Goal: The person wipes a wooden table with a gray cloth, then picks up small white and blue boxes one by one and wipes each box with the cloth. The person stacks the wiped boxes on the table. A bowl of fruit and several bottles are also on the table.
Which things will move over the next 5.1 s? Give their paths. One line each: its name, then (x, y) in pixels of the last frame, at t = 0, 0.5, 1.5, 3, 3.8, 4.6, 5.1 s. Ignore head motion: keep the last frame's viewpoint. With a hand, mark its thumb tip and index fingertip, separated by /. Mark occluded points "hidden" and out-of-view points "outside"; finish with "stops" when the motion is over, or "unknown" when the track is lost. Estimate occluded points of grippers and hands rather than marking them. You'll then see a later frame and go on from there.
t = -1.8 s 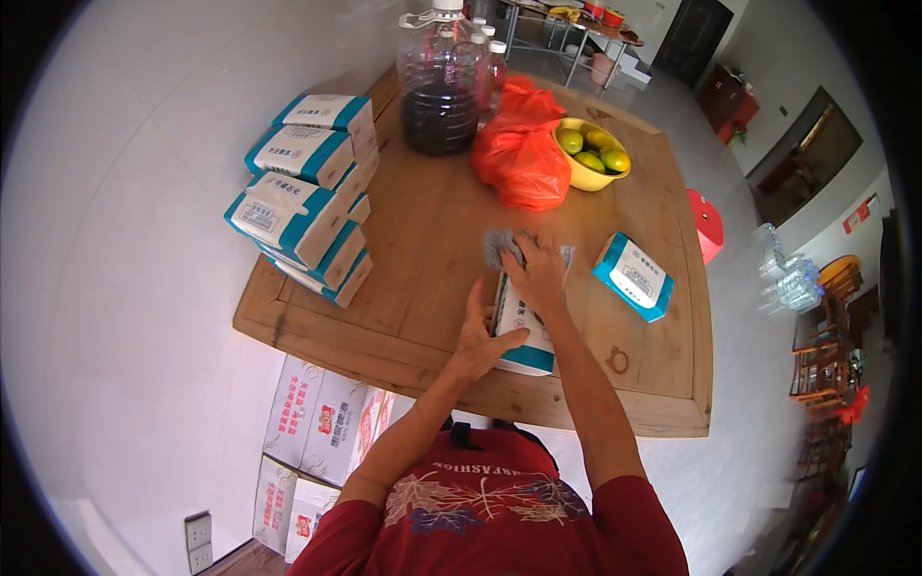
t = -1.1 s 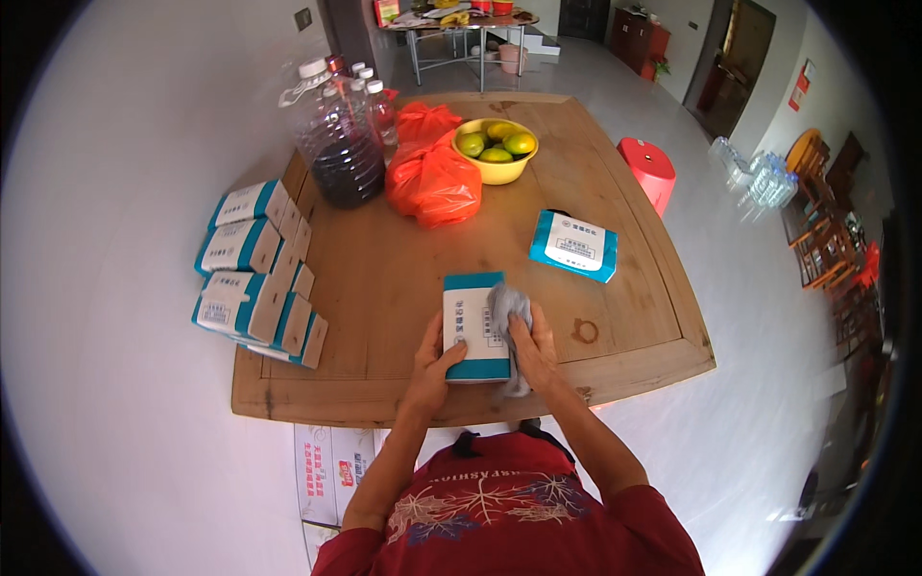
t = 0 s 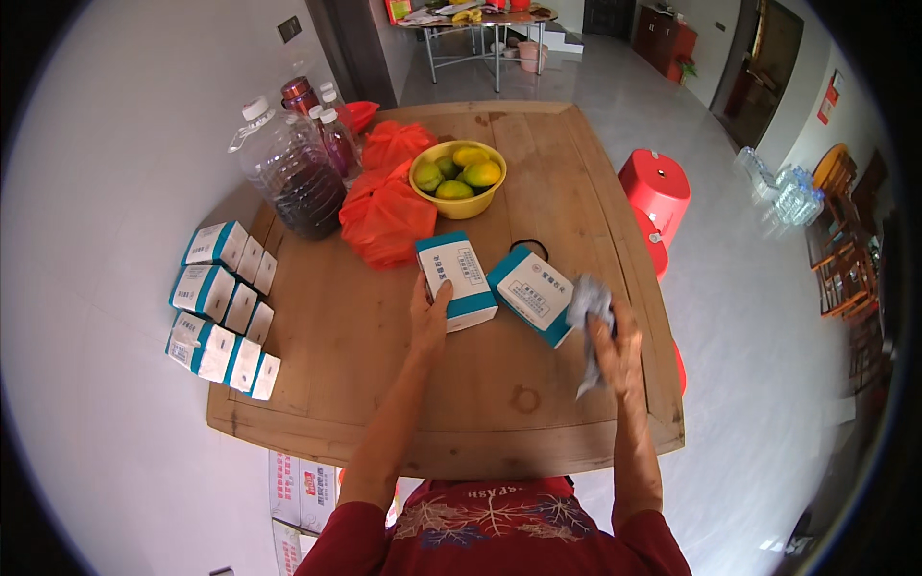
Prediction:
gray cloth: (589, 310) (585, 289) (475, 411) (525, 322) (456, 341) (443, 358) (428, 389)
white and teal tissue pack: (455, 281) (470, 268) stops
white and teal tissue pack: (534, 292) (547, 294) (491, 366) (500, 374) (445, 371) (415, 362) (414, 350)
left hand: (450, 283)/(432, 269) (501, 321)/(478, 303) (498, 440)/(460, 386) (486, 369)/(485, 363) (413, 367)/(448, 364) (379, 366)/(416, 360) (373, 345)/(411, 338)
right hand: (597, 318)/(602, 297) (588, 281)/(585, 268) (486, 434)/(483, 406) (519, 341)/(527, 326) (453, 364)/(460, 337) (433, 376)/(438, 355) (426, 412)/(439, 383)

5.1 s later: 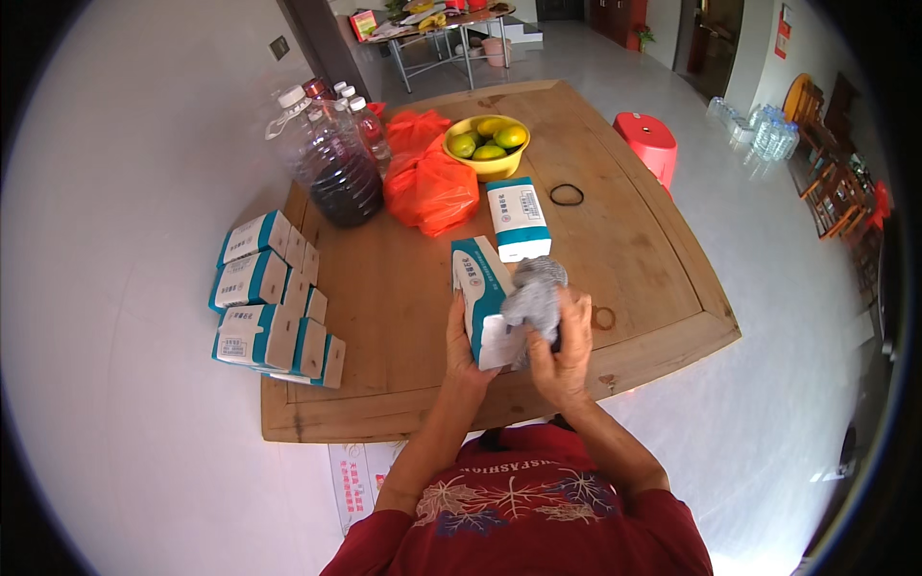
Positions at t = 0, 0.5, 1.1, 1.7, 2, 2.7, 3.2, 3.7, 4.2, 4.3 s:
gray cloth: (534, 300) (516, 378) (529, 333) (588, 310) (616, 318) (501, 327) (497, 341) (559, 290) (533, 349) (546, 333)
white and teal tissue pack: (484, 302) (491, 299) (522, 303) (546, 332) (518, 338) (511, 371) (544, 346) (528, 354) (482, 316) (480, 313)
left hand: (455, 291)/(490, 278) (493, 304)/(500, 297) (526, 355)/(470, 299) (528, 362)/(526, 316) (511, 364)/(466, 305) (498, 378)/(496, 355) (498, 385)/(493, 369) (498, 378)/(495, 353) (470, 340)/(453, 330) (460, 336)/(445, 329)
right hand: (533, 329)/(547, 286) (528, 403)/(519, 379) (543, 366)/(539, 329) (591, 286)/(576, 287) (617, 309)/(620, 299) (519, 341)/(518, 324) (499, 377)/(488, 346) (564, 294)/(554, 290) (539, 370)/(532, 348) (554, 361)/(545, 334)

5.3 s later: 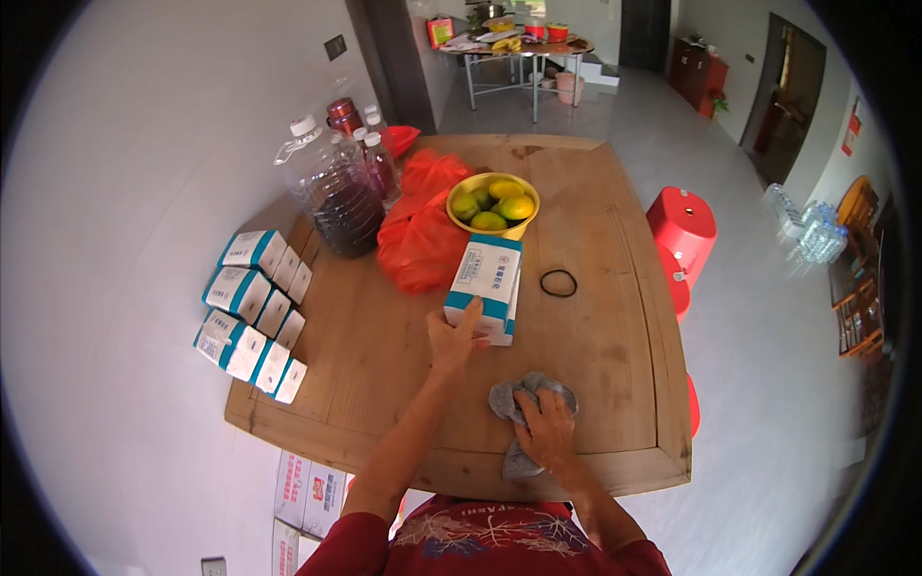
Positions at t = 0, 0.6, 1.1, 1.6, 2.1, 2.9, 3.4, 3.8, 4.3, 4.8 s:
gray cloth: (524, 397) (525, 400) (530, 397) (494, 408) (351, 393) (469, 387) (440, 373) (502, 403) (446, 423) (423, 422)
white and teal tissue pack: (229, 343) (229, 343) (232, 343) (242, 339) (288, 365) (438, 410) (441, 408) (448, 407) (446, 399) (442, 389)
left hand: (479, 298)/(461, 310) (378, 327)/(328, 327) (219, 334)/(198, 351) (213, 343)/(211, 339) (278, 387)/(245, 377) (426, 441)/(412, 374) (428, 444)/(396, 374) (430, 443)/(401, 377) (433, 435)/(403, 383) (424, 426)/(405, 387)
right hand: (521, 423)/(520, 394) (529, 423)/(525, 396) (537, 415)/(536, 390) (501, 412)/(506, 396) (346, 374)/(347, 356) (461, 406)/(470, 382) (450, 390)/(454, 375) (500, 425)/(512, 402) (451, 455)/(446, 428) (421, 444)/(419, 423)

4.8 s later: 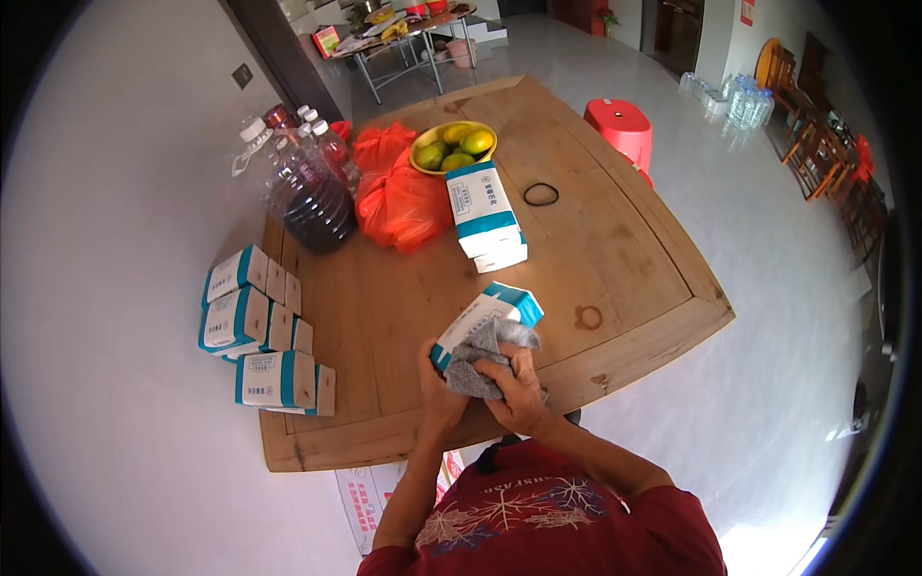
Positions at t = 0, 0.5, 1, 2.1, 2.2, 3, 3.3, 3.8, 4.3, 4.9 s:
gray cloth: (483, 360) (461, 362) (484, 324) (529, 364) (527, 366) (478, 332) (468, 324) (537, 327) (558, 320) (679, 284)
white and teal tissue pack: (483, 325) (472, 318) (446, 319) (470, 350) (467, 351) (476, 386) (472, 383) (501, 393) (572, 395) (616, 280)
left hand: (482, 369)/(444, 342) (437, 356)/(450, 345) (431, 358)/(445, 342) (432, 352)/(452, 334) (430, 353)/(452, 334) (451, 389)/(473, 377) (447, 385)/(468, 370) (492, 410)/(480, 362) (556, 417)/(544, 347) (598, 294)/(604, 278)
right hand: (489, 386)/(481, 362) (468, 389)/(464, 361) (472, 346)/(481, 315) (525, 394)/(524, 372) (522, 400)/(521, 379) (484, 360)/(481, 327) (476, 354)/(471, 322) (533, 348)/(525, 321) (571, 332)/(547, 302) (677, 302)/(671, 276)

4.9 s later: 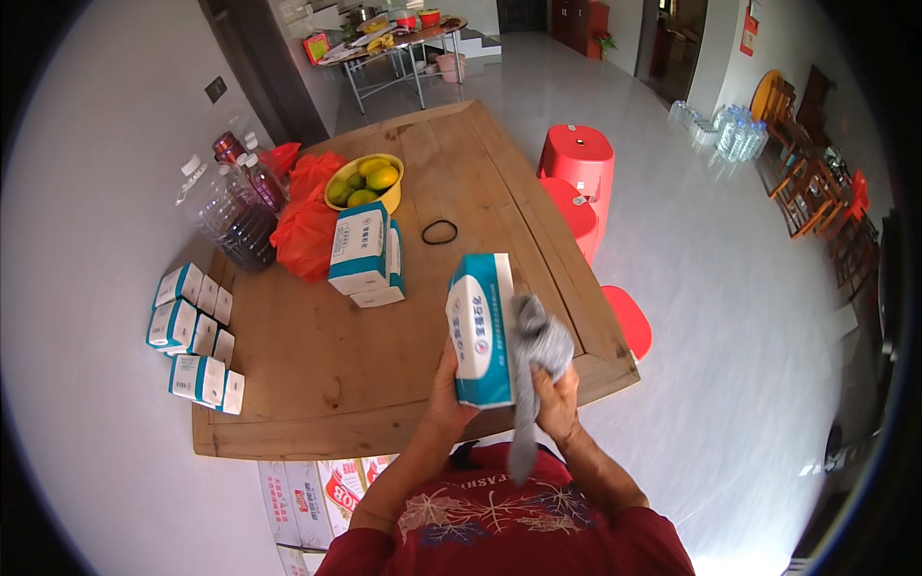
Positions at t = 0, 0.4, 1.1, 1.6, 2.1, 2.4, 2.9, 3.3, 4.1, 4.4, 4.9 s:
gray cloth: (537, 346) (556, 350) (517, 314) (519, 353) (536, 326) (550, 307) (516, 333) (559, 334) (552, 332) (563, 326) (554, 324)
white and teal tissue pack: (483, 330) (514, 341) (479, 358) (471, 325) (492, 324) (511, 343) (492, 363) (497, 336) (424, 257) (429, 264) (429, 264)
left hand: (453, 343)/(475, 326) (497, 349)/(489, 315) (456, 360)/(480, 338) (434, 319)/(469, 302) (499, 322)/(502, 307) (535, 365)/(473, 305) (517, 383)/(481, 312) (510, 366)/(467, 310) (468, 296)/(455, 253) (429, 331)/(395, 304) (215, 381)/(176, 390)
right hand: (530, 365)/(530, 335) (549, 372)/(547, 337) (519, 314)/(513, 294) (512, 380)/(526, 343) (537, 359)/(535, 322) (552, 318)/(552, 285) (516, 328)/(510, 313) (556, 324)/(552, 302) (556, 329)/(560, 305) (571, 328)/(575, 301) (560, 322)/(566, 298)

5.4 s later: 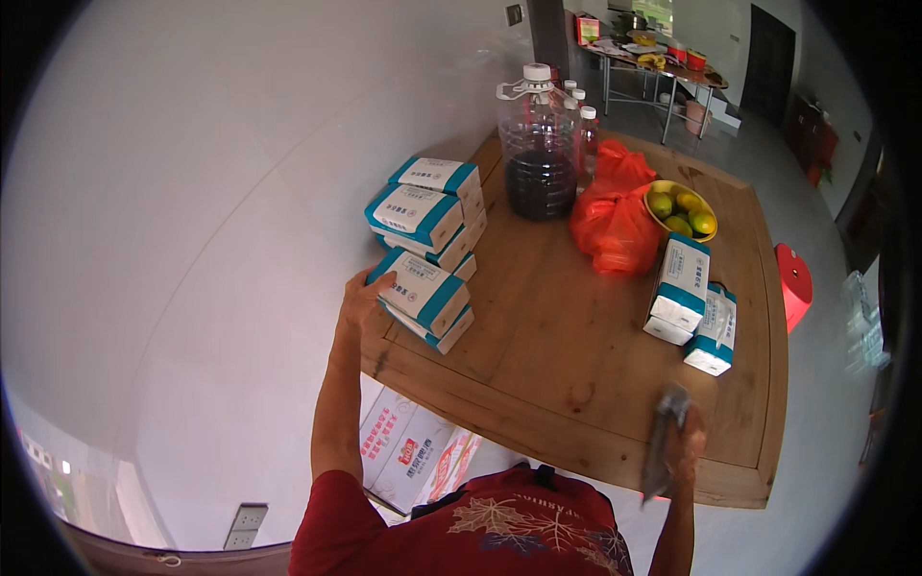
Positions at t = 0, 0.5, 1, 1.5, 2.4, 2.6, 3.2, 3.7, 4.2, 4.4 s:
gray cloth: (667, 425) (480, 332) (643, 410) (705, 446) (639, 405) (691, 412) (702, 435) (649, 423) (690, 423) (697, 428)
white and teal tissue pack: (421, 291) (421, 290) (584, 373) (670, 420) (675, 423) (659, 426) (668, 420) (677, 422) (669, 420) (675, 411)
left hand: (395, 271)/(389, 268) (399, 285)/(389, 274) (547, 385)/(531, 347) (634, 445)/(640, 375) (634, 453)/(643, 389) (634, 455)/(645, 393) (631, 452)/(645, 391) (630, 452)/(641, 383) (636, 449)/(646, 383) (650, 421)/(647, 380)
right hand: (673, 420)/(683, 405) (477, 321)/(473, 310) (637, 409)/(635, 394) (703, 452)/(718, 431) (636, 425)/(654, 401) (685, 418)/(699, 400) (686, 448)/(710, 433) (647, 444)/(658, 423) (678, 442)/(701, 422) (676, 444)/(702, 426)

